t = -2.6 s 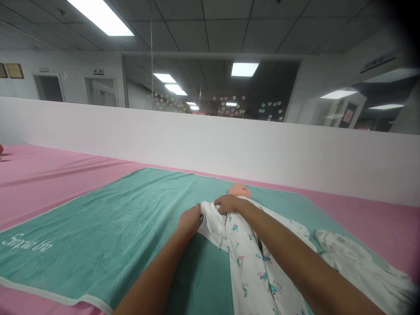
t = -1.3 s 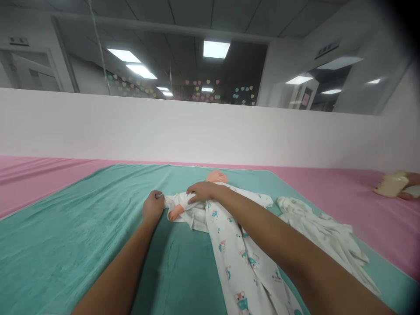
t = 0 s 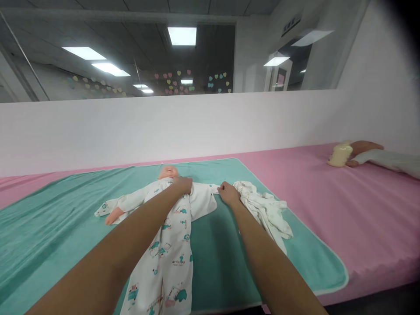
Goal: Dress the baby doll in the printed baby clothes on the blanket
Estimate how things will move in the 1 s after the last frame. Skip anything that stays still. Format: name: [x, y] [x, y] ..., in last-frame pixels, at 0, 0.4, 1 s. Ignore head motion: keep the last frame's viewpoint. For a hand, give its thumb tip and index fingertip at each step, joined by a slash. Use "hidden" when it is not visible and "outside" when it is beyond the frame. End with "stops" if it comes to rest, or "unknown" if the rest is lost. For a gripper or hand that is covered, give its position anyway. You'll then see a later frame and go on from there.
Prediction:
baby doll in printed pants: [164, 223] [157, 227] [143, 227]
white printed baby shirt: [200, 199] [198, 201] [191, 203]
left hand: [188, 194]/[191, 185] [183, 196]/[183, 190] [169, 187]/[166, 182]
right hand: [220, 188]/[222, 191] [224, 186]/[225, 188] [228, 186]/[229, 186]

